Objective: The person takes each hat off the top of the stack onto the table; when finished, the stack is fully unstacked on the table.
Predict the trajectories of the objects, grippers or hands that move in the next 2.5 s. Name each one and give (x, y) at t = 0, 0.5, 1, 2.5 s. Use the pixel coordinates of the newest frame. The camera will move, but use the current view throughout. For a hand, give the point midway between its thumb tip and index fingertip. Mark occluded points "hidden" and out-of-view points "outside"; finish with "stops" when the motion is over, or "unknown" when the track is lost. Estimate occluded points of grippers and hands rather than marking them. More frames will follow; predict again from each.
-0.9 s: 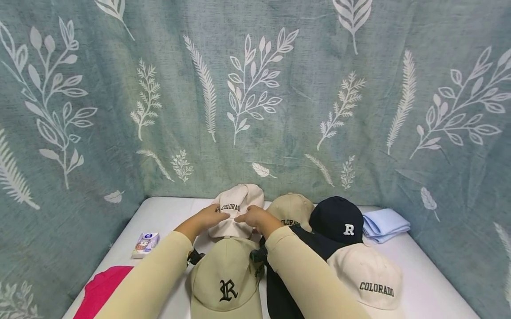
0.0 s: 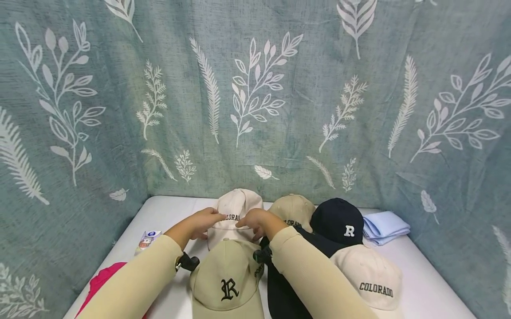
cream COLORADO baseball cap: (236, 214) (235, 221) (236, 225) (237, 225)
left hand: (230, 213) (228, 220) (228, 226) (217, 268)
right hand: (248, 221) (247, 226) (248, 229) (254, 270)

